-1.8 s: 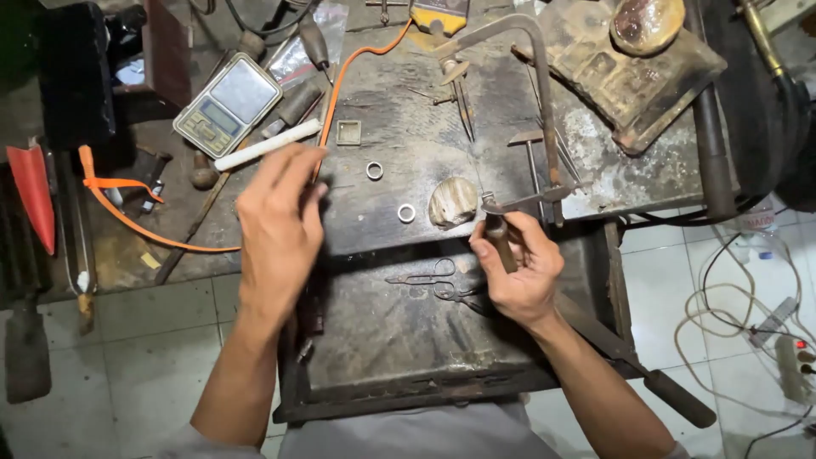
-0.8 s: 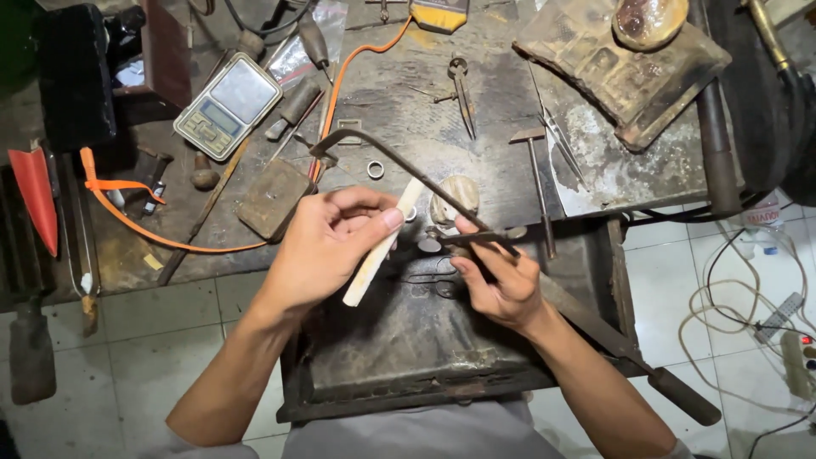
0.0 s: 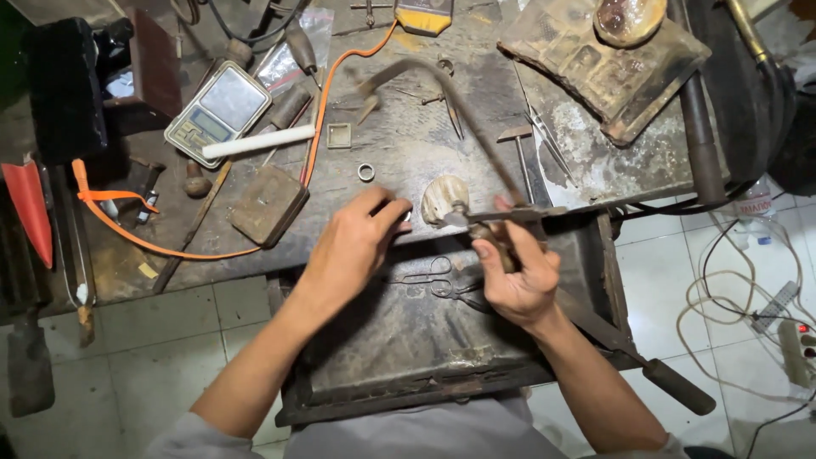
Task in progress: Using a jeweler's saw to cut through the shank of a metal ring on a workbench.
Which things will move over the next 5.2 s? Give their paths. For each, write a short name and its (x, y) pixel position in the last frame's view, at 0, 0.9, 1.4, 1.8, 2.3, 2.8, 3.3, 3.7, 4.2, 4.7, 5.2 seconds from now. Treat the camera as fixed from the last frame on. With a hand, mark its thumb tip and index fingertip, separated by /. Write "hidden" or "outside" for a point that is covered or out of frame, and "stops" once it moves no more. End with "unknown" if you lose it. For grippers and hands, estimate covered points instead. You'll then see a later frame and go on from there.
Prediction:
jeweler's saw: (487, 149) (483, 205) (484, 202) (479, 198) (486, 236) (476, 193) (476, 202) (480, 213) (491, 217) (481, 189) (576, 220)
silver metal ring: (407, 217) (450, 200) (453, 199) (452, 199) (449, 200) (454, 200) (453, 201) (454, 201) (455, 201) (458, 201) (449, 203)
left hand: (405, 223)/(411, 208) (452, 207)/(447, 197) (456, 208)/(452, 192) (454, 205)/(451, 203) (450, 203)/(449, 208) (452, 203)/(448, 205) (450, 202)/(449, 206) (452, 205)/(450, 207) (453, 204)/(449, 208) (458, 204)/(449, 211) (446, 208)/(445, 201)
right hand: (475, 242)/(485, 218) (481, 296)/(486, 271) (470, 288)/(476, 266) (465, 287)/(468, 264) (483, 324)/(488, 297) (473, 281)/(476, 255) (478, 283)/(479, 257) (488, 298)/(487, 268) (497, 304)/(497, 275) (485, 273)/(485, 242) (529, 312)/(535, 285)

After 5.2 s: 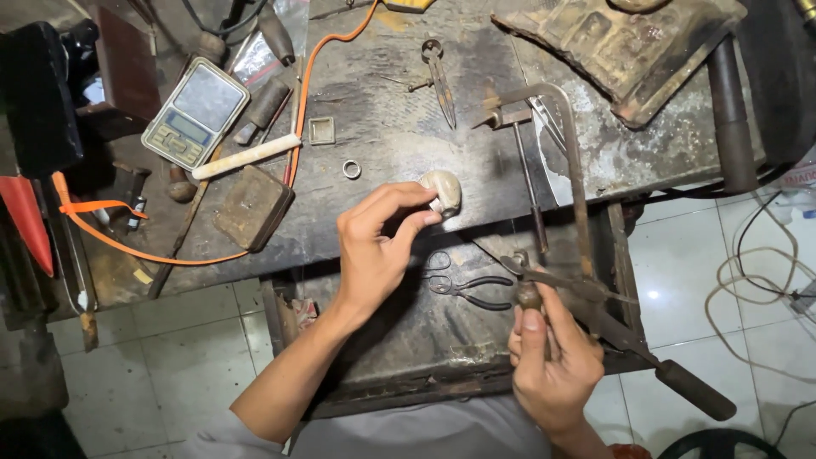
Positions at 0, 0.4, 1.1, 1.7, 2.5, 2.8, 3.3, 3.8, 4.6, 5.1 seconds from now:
jeweler's saw: (580, 217) (554, 219) (474, 186) (477, 186) (480, 212) (484, 235) (466, 172) (485, 236) (469, 202) (485, 213)
right hand: (527, 317)/(535, 287) (508, 316)/(546, 271) (468, 284)/(470, 255) (464, 286)/(465, 257) (475, 312)/(480, 282) (483, 329)/(484, 301) (466, 276)/(471, 245) (487, 331)/(488, 301) (473, 295)/(474, 266) (486, 308)/(488, 282)

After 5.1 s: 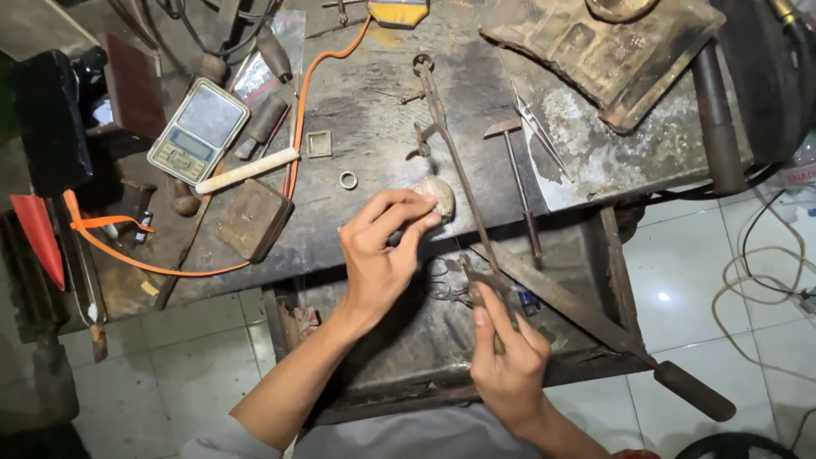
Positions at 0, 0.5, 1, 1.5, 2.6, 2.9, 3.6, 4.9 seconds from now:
jeweler's saw: (478, 219) (461, 201) (456, 190) (476, 245) (485, 248) (476, 212) (458, 220) (457, 210)
right hand: (481, 312)/(482, 287) (470, 295)/(472, 266) (465, 285)/(467, 257) (485, 332)/(483, 305) (492, 336)/(497, 311) (484, 300)/(487, 275) (480, 309)/(476, 279) (481, 295)/(478, 264)

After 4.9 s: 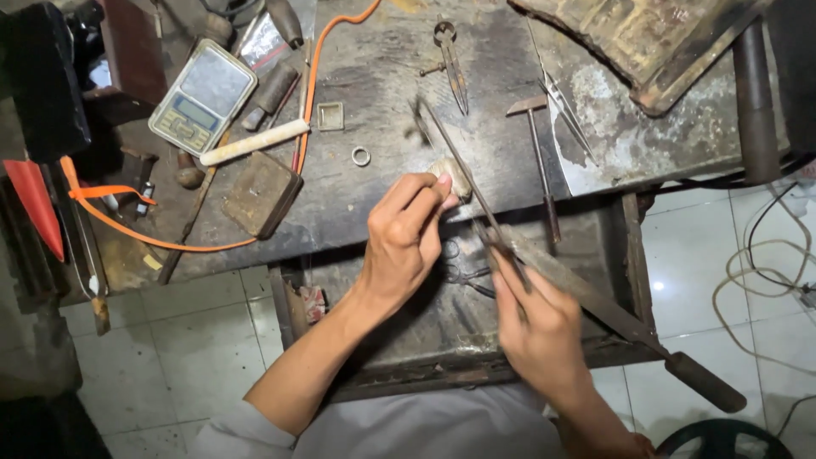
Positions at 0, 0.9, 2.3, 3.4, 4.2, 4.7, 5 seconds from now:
jeweler's saw: (476, 191) (506, 212) (434, 183) (445, 208) (444, 195) (441, 193) (440, 185)
silver metal ring: (451, 190) (444, 189) (418, 190) stops
left hand: (451, 192)/(446, 197) (436, 197)/(441, 182) (411, 192)/(417, 194) (413, 191)/(409, 207) (414, 191)/(410, 207) (414, 191)/(410, 207) (413, 190)/(404, 215)
right hand: (497, 280)/(495, 249) (512, 302)/(519, 275) (451, 278)/(449, 251) (458, 302)/(460, 273) (466, 291)/(461, 260) (458, 287)/(455, 257) (454, 283)/(453, 252)

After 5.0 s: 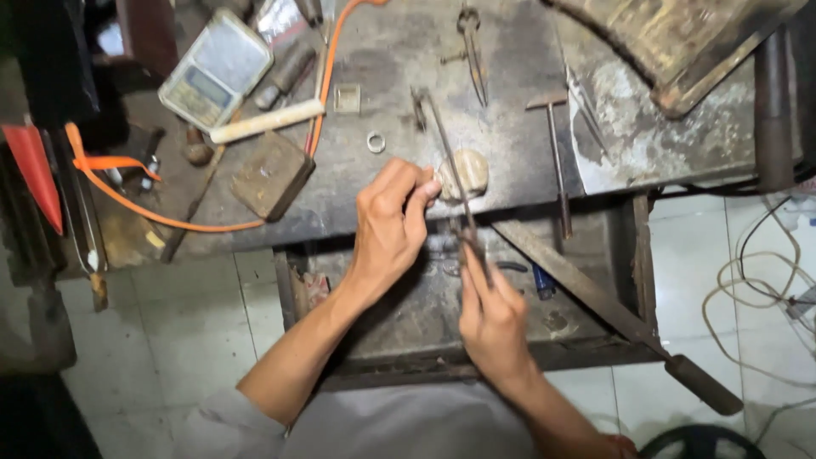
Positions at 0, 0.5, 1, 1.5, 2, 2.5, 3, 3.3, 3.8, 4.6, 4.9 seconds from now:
jeweler's saw: (455, 176) (469, 207) (451, 193) (472, 219) (536, 201) (541, 79) (544, 95) (548, 99) (551, 100) (544, 103) (552, 101)
silver metal ring: (436, 179) (435, 177) (436, 178) (435, 174) (434, 177) (448, 194) (457, 206) stops
left hand: (431, 179)/(420, 203) (429, 179)/(426, 195) (431, 179)/(427, 195) (428, 179)/(428, 185) (429, 183)/(427, 185) (446, 205)/(442, 183) (458, 213)/(451, 194) (461, 213)/(454, 193) (465, 216)/(448, 185) (466, 219)/(443, 180) (464, 217)/(444, 177)
right hand: (464, 275)/(464, 245) (476, 297)/(477, 266) (466, 286)/(466, 263) (487, 306)/(489, 290) (501, 295)/(520, 257) (467, 199)/(484, 168) (473, 207)/(488, 182) (474, 206)/(487, 179) (474, 207)/(488, 178) (468, 210)/(484, 180) (475, 208)/(491, 179)

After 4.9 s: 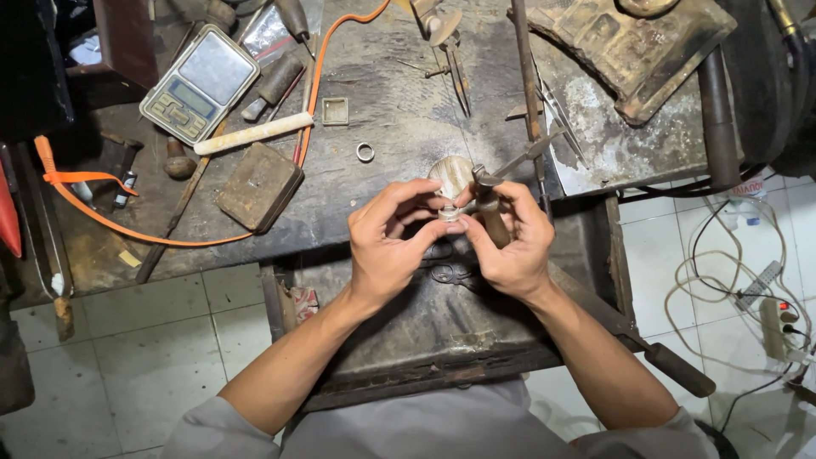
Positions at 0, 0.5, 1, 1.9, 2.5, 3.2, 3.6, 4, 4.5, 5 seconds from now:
jeweler's saw: (533, 111) (534, 112) (530, 113) (532, 99) (488, 111) (418, 195) (402, 202) (453, 158) (468, 129) (536, 112)
white wax candle stick: (252, 134) (252, 134) (252, 134) (252, 134) (301, 108) (368, 235) (337, 221) (288, 119) (266, 126) (266, 126)
silver metal ring: (450, 213) (451, 214) (453, 214) (396, 196) (396, 196) (396, 196) (396, 196) (396, 196) (408, 196) (449, 183)
left hand: (457, 221)/(437, 183) (460, 226)/(435, 182) (462, 223)/(438, 175) (364, 181)/(366, 168) (295, 123)/(296, 106) (369, 205)/(389, 182) (331, 185)/(351, 165) (294, 127)/(291, 102) (412, 203)/(414, 188) (449, 190)/(444, 151)
right hand: (465, 214)/(479, 185) (464, 217)/(481, 190) (462, 218)/(478, 191) (459, 218)/(478, 192) (480, 225)/(473, 196) (444, 242)/(439, 236) (445, 239)/(436, 241) (469, 230)/(471, 212) (480, 225)/(493, 201) (508, 214)/(526, 193)

